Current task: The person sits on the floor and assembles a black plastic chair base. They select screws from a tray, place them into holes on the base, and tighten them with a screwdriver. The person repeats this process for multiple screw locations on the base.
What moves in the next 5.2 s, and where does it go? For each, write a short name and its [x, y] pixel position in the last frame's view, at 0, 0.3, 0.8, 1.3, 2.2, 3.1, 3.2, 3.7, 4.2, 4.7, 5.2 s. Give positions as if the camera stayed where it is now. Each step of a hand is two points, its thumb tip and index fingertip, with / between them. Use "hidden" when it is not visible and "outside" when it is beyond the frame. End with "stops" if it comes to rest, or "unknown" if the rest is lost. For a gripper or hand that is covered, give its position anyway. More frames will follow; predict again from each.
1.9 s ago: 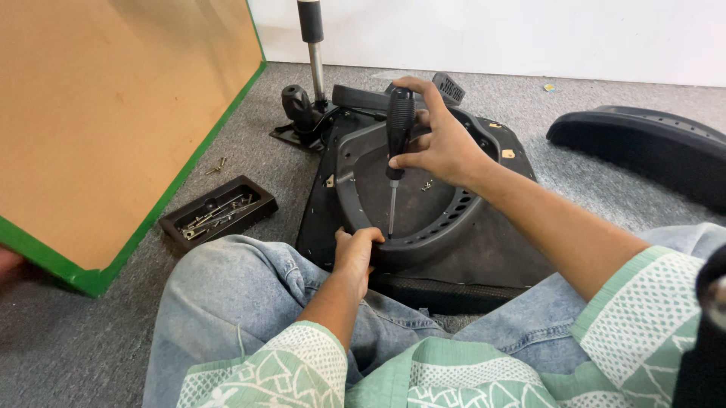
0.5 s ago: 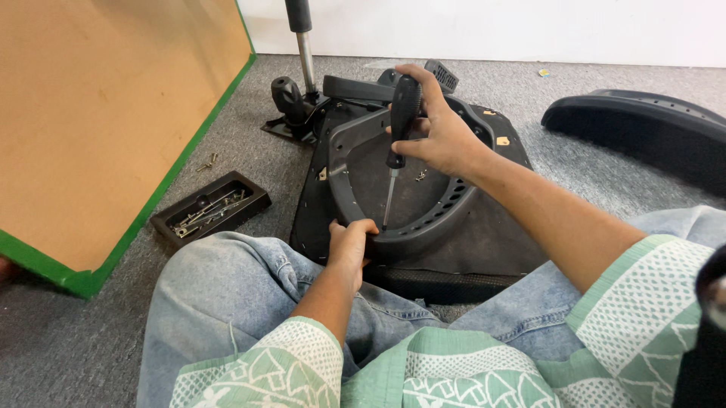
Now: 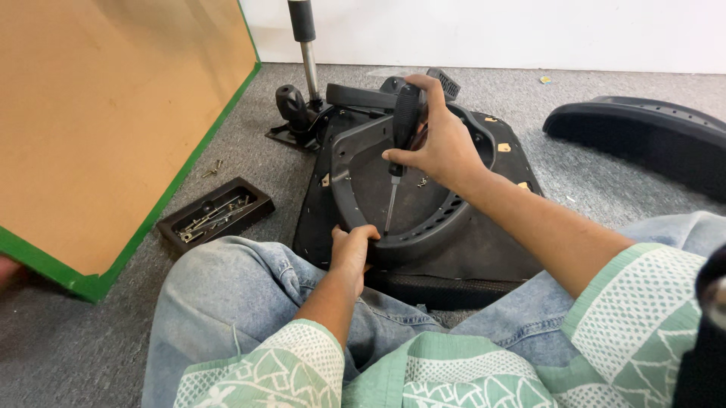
black-handled screwdriver: [399, 153] [391, 150] [405, 152] [428, 152] [358, 198] [360, 198] [360, 197] [362, 198] [367, 199] [360, 199] [360, 203]
small dark screw: hidden hidden hidden hidden hidden [421, 186] [421, 186] [416, 188] [449, 191] [479, 163] [476, 155]
left hand: [377, 234]/[351, 221] [374, 234]/[345, 222] [373, 233]/[355, 223] [366, 227]/[340, 208] [345, 184]/[343, 179] [362, 185]/[351, 180] [362, 184]/[351, 179] [364, 187]/[352, 179] [371, 192]/[358, 182] [365, 193]/[352, 183] [368, 196]/[355, 187]
right hand: [391, 158]/[411, 79] [384, 160]/[392, 74] [393, 156]/[427, 83] [419, 143]/[461, 92] [377, 204]/[388, 204] [419, 191]/[423, 186] [420, 190]/[424, 186] [421, 187]/[421, 188] [457, 192]/[453, 188] [484, 166]/[484, 161] [482, 156]/[482, 153]

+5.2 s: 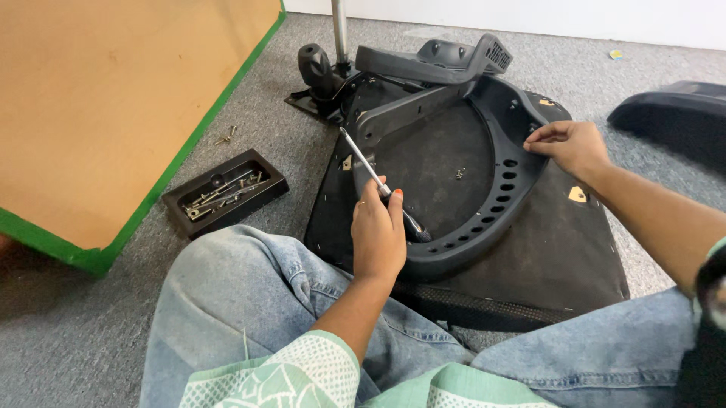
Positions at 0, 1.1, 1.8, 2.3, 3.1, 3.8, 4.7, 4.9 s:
black-handled screwdriver: [388, 197] [372, 184] [370, 180] [366, 160] [374, 191] [413, 228] [404, 218] [404, 219]
black plastic loop armrest with holes: [489, 223] [473, 245] [475, 247] [477, 249] [467, 273] stops
small dark screw: [525, 146] hidden hidden hidden hidden [505, 228] [496, 219] [496, 218]
left hand: [399, 190]/[383, 177] [378, 178]/[364, 176] [377, 173]/[363, 165] [372, 151]/[359, 148] [401, 173]/[380, 179] [434, 251]/[410, 228] [425, 231]/[400, 219] [424, 231]/[400, 219]
right hand: [532, 149]/[532, 145] [559, 204]/[563, 193] [562, 177]/[568, 173] [574, 201]/[570, 196] [544, 214]/[545, 207] [510, 229]/[508, 216] [506, 219]/[499, 214] [510, 219]/[499, 213]

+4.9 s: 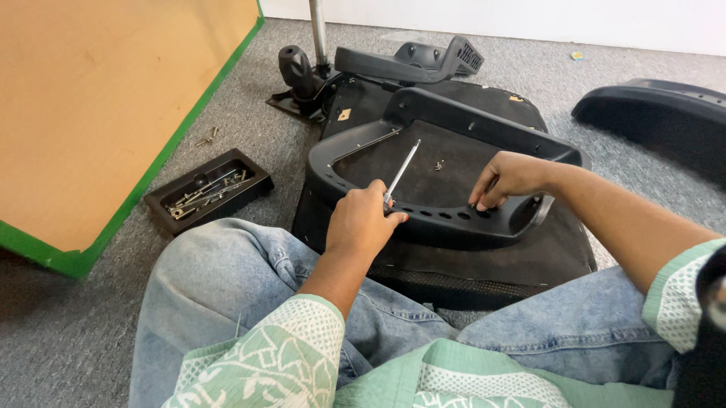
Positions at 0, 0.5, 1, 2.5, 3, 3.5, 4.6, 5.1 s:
black-handled screwdriver: [386, 206] [386, 206] [385, 206] [461, 208] [473, 186] [492, 131] [502, 122] [502, 122]
black plastic loop armrest with holes: [429, 219] [429, 219] [429, 219] [429, 219] [429, 219] [429, 219] [443, 217] [443, 217]
left hand: [405, 217]/[381, 207] [405, 218]/[382, 209] [405, 218]/[383, 207] [453, 176]/[464, 191] [462, 125]/[492, 164] [447, 137]/[454, 157] [418, 204]/[426, 246] [418, 205]/[427, 246]
right hand: [484, 206]/[475, 202] [479, 202]/[476, 204] [475, 201]/[474, 204] [481, 216]/[453, 177] [487, 191]/[465, 167] [497, 158]/[487, 127] [495, 127]/[499, 113] [497, 127]/[500, 112]

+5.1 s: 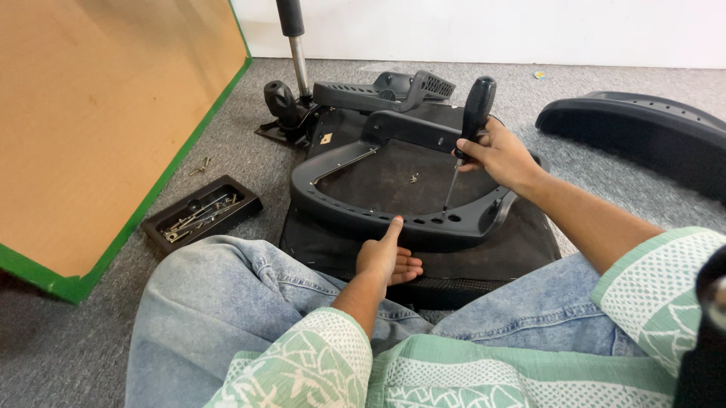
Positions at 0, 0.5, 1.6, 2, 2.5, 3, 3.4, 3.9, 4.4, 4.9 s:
right hand: [461, 142]/[465, 128] [456, 148]/[470, 118] [454, 118]/[464, 69] [459, 122]/[478, 76] [455, 140]/[480, 80] [459, 147]/[475, 78] [456, 145]/[469, 76] [461, 141]/[475, 75] [460, 143]/[472, 76] [454, 142]/[477, 80]

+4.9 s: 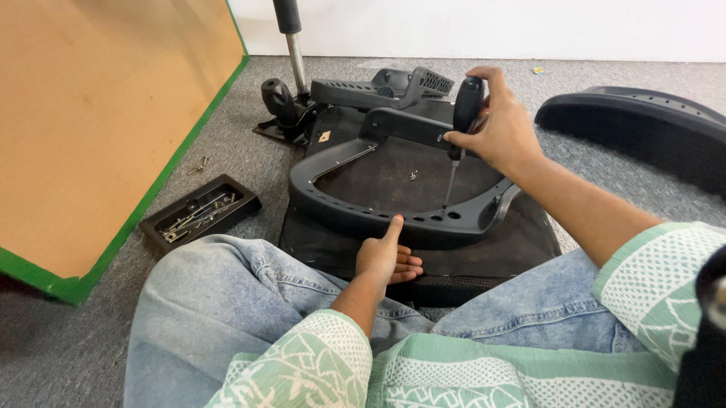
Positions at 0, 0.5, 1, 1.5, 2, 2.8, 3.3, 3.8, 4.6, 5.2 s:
right hand: [451, 139]/[474, 77] [454, 137]/[481, 71] [460, 133]/[475, 73] [459, 138]/[467, 67] [455, 143]/[485, 64] [451, 140]/[465, 70] [456, 138]/[476, 73] [444, 139]/[462, 73] [457, 142]/[467, 75] [454, 138]/[469, 73]

